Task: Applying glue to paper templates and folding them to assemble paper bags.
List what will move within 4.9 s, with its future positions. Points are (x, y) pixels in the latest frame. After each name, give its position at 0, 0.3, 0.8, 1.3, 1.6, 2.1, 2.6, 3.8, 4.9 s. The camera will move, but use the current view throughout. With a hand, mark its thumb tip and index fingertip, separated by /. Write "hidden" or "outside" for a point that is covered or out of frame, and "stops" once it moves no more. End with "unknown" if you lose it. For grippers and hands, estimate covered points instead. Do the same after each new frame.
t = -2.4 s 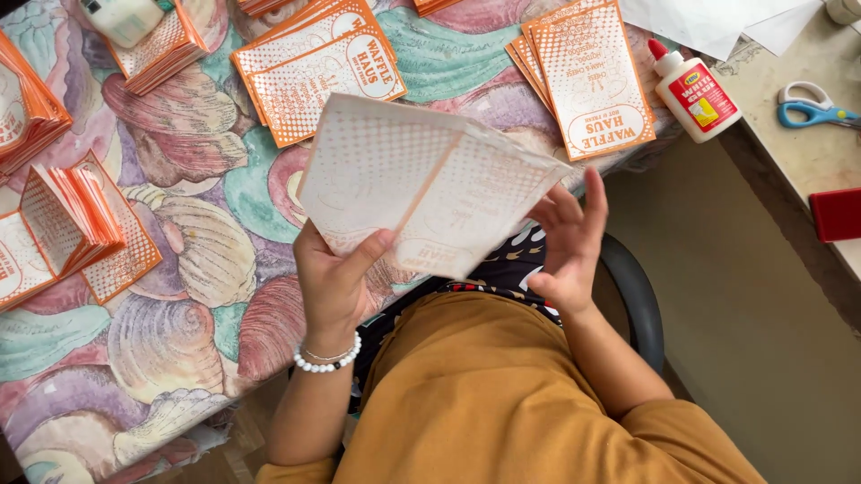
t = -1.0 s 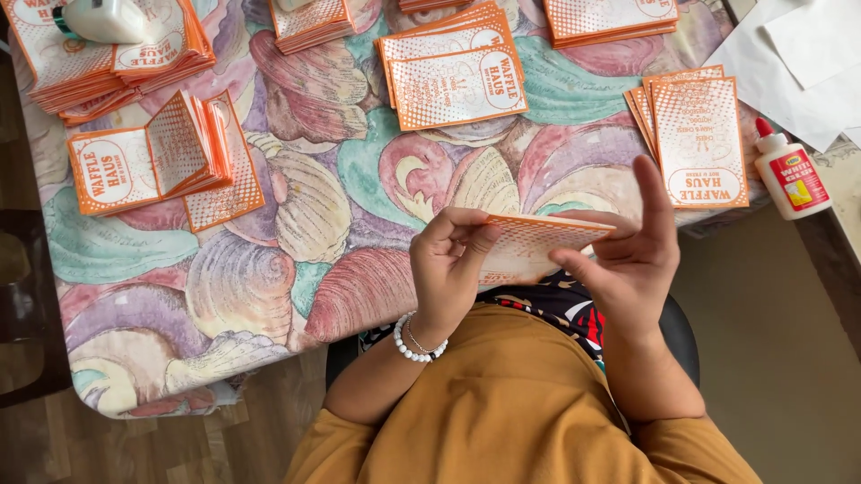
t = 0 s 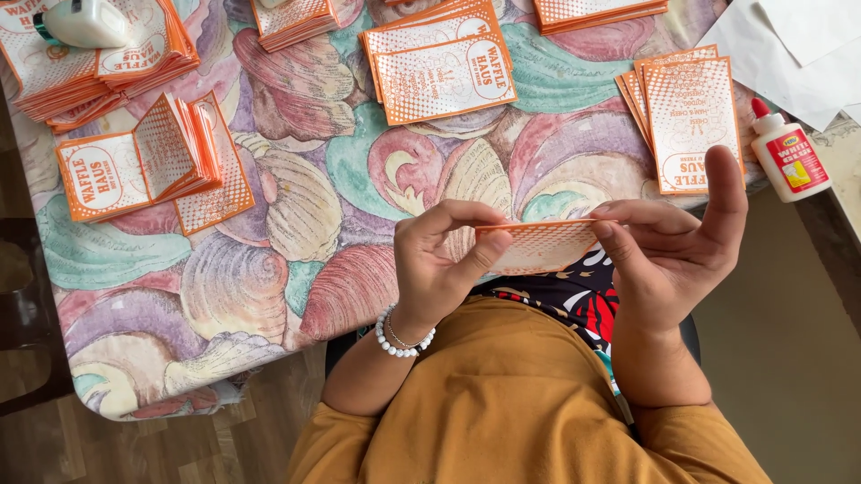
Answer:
orange and white paper bag: (538, 245) (539, 247) (528, 250) (537, 270) (522, 270) (480, 241) (536, 223) (541, 228) (483, 217)
left hand: (504, 228)/(497, 224) (506, 238)/(501, 230) (510, 262)/(503, 238) (509, 272)/(507, 263) (479, 259)/(476, 252) (420, 253)/(423, 207) (450, 206)/(451, 204) (451, 211)/(447, 208) (406, 197)/(414, 199)
right hand: (601, 221)/(724, 156) (564, 258)/(709, 137) (530, 252)/(626, 146) (554, 257)/(659, 136) (670, 206)/(765, 145) (541, 242)/(582, 144) (619, 203)/(686, 129) (628, 196)/(704, 134) (622, 158)/(611, 175)

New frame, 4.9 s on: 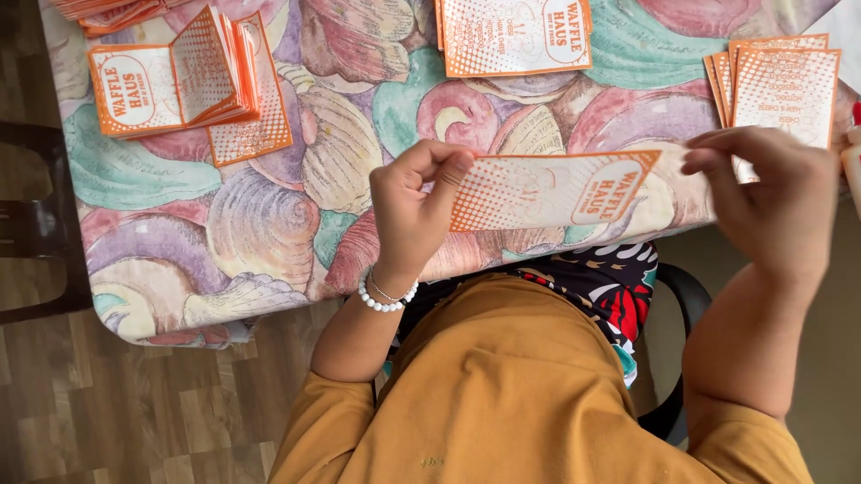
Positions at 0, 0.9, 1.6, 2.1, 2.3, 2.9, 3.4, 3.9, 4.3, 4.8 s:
orange and white paper bag: (549, 191) (454, 177) (452, 192) (445, 179) (442, 162) (605, 163) (776, 99) hidden hidden hidden
small stack of paper bags: (780, 91) (780, 91) (780, 91) (780, 91) (780, 91) (780, 91) (780, 91) outside outside outside
left hand: (470, 156)/(473, 161) (371, 147)/(380, 155) (374, 159)/(380, 164) (357, 149)/(363, 154) (347, 155)/(353, 161) (552, 89)/(561, 93) (771, 61)/(721, 64) (769, 92)/(778, 87) (824, 20)/outside (782, 43)/(773, 21)
right hand: (704, 147)/(688, 165) (717, 72)/(664, 85) (611, 80)/(605, 99) (533, 116)/(535, 121) (619, 96)/(592, 89) (631, 186)/(660, 135) (759, 171)/(809, 105) (803, 123)/outside (849, 57)/outside (772, 96)/(817, 66)

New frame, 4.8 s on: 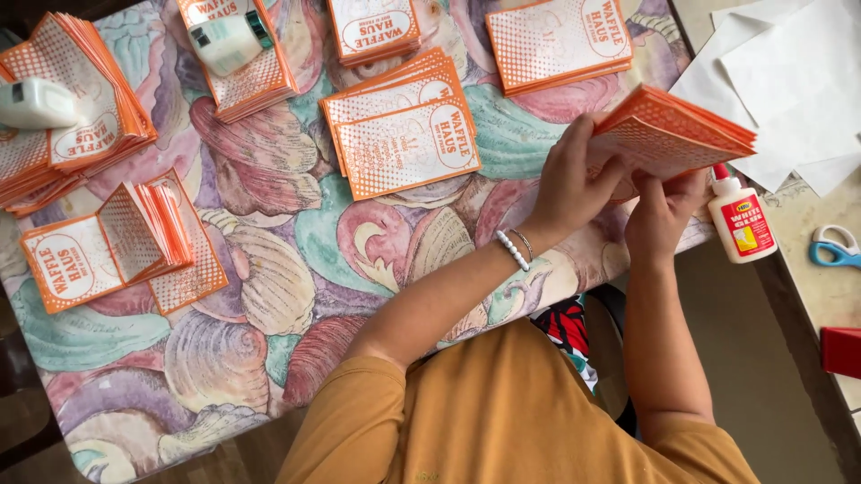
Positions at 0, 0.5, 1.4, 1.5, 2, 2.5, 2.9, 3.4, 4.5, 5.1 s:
small stack of paper bags: (669, 134) (672, 142) (616, 158) (622, 140) (603, 158) (577, 114) (577, 34) (564, 37) hidden hidden
thick stack of paper bags: (560, 43) (560, 43) (560, 43) (560, 43) (560, 43) (560, 43) (560, 43) (573, 54) (584, 50) (608, 42)
left hand: (626, 153)/(615, 134) (618, 150)/(611, 147) (564, 140)/(565, 132) (553, 137)/(573, 121) (564, 169)/(558, 159) (533, 103)/(525, 91) (526, 17)/(497, 18) (527, 90)/(501, 16) (516, 100)/(529, 26) (532, 98)/outside
right hand: (641, 174)/(669, 149) (707, 166)/(798, 113) (664, 165)/(669, 145) (662, 152)/(659, 130) (647, 174)/(593, 154) (634, 125)/(645, 93) (637, 38)/(641, 15) (622, 37)/(632, 22) (622, 38)/(631, 33) (633, 39)/(656, 1)

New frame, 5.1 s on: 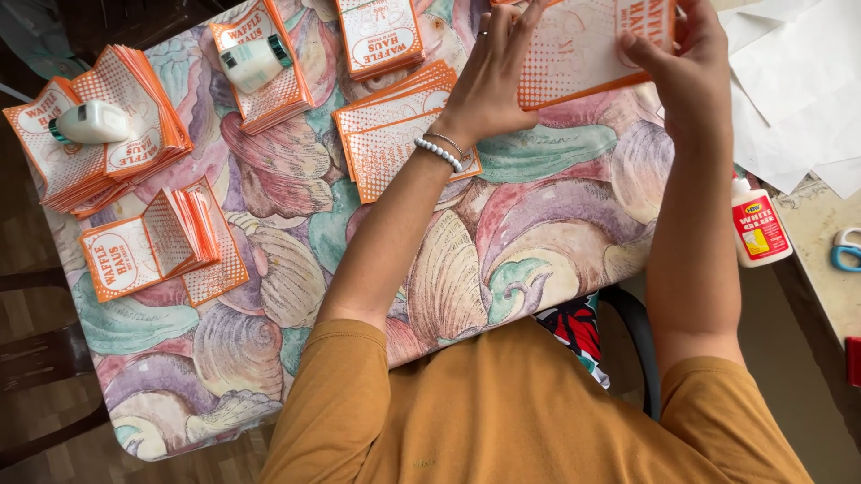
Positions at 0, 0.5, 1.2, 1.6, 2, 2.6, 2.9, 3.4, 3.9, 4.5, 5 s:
thick stack of paper bags: (592, 48) (559, 63) (588, 117) (587, 115) (577, 107) (571, 35) (569, 33) (561, 40) (566, 39) (577, 37) (568, 34)
left hand: (531, 104)/outside (575, 103)/(564, 93) (552, 143)/(553, 109) (550, 132)/(540, 90) (534, 128)/(526, 98) (531, 101)/(536, 14) (530, 92)/(534, 17) (549, 94)/(532, 36) (559, 72)/(555, 22) (548, 90)/(542, 35) (524, 75)/(515, 28)
right hand: (623, 44)/(645, 7) (551, 131)/(561, 105) (617, 128)/(631, 89) (619, 126)/(627, 91) (614, 117)/(621, 103) (614, 31)/(605, 21) (607, 1)/outside (586, 29)/outside (585, 29)/outside (615, 71)/outside (609, 73)/outside

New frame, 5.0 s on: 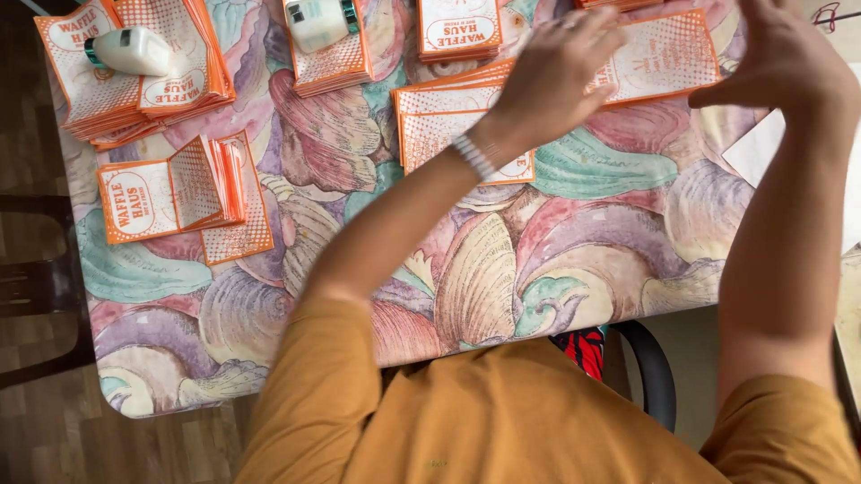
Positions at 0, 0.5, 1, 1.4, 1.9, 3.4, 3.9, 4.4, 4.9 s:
orange and white paper bag: (451, 145) (451, 145) (467, 202) (472, 219) (489, 240) (529, 303) (534, 322) (520, 289) (543, 282)
orange and white paper bag: hidden hidden hidden hidden hidden (466, 197) (489, 211) hidden hidden
left hand: (605, 92)/(613, 42) (441, 171)/(422, 89) (404, 147)/(409, 106) (411, 150)/(408, 107) (413, 154)/(410, 109) (425, 181)/(436, 157) (471, 228)/(448, 196) (494, 268)/(490, 203) (478, 275)/(505, 254)
right hand: (690, 108)/outside (472, 164)/(471, 83) (444, 196)/(440, 138) (431, 170)/(427, 118) (440, 189)/(438, 140) (475, 251)/(469, 205) (524, 337)/(527, 236) (516, 336)/(527, 243) (554, 317)/(657, 266)

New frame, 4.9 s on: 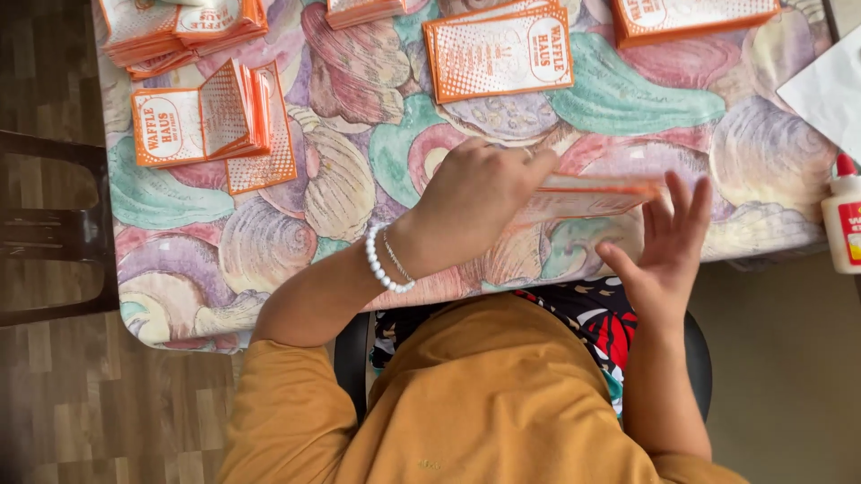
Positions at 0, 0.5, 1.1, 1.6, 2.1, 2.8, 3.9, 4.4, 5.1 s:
orange and white paper bag: (585, 199) (587, 212) (508, 196) (520, 186) (528, 181) (597, 150) (629, 156) (633, 144) (717, 135)
orange and white paper bag: hidden hidden (421, 198) (385, 218) (373, 207) (372, 201) stops
orange and white paper bag: hidden hidden hidden (459, 197) (453, 197) (453, 196) (444, 178) stops
orange and white paper bag: hidden hidden hidden hidden hidden hidden (571, 167) (582, 160) (618, 142)
left hand: (515, 192)/(546, 165) (515, 210)/(539, 197) (434, 232)/(424, 206) (395, 257)/(408, 218) (457, 287)/(460, 235) (440, 263)/(434, 209) (513, 261)/(519, 213) (515, 240)/(535, 208) (639, 281)/(646, 211)
right hand: (591, 250)/(711, 184) (585, 220)/(645, 148) (506, 220)/(518, 196) (535, 203)/(563, 222) (536, 196)/(551, 205) (602, 173)/(608, 174) (650, 158)/(665, 174) (663, 156)/(673, 121) (755, 172)/(806, 163)

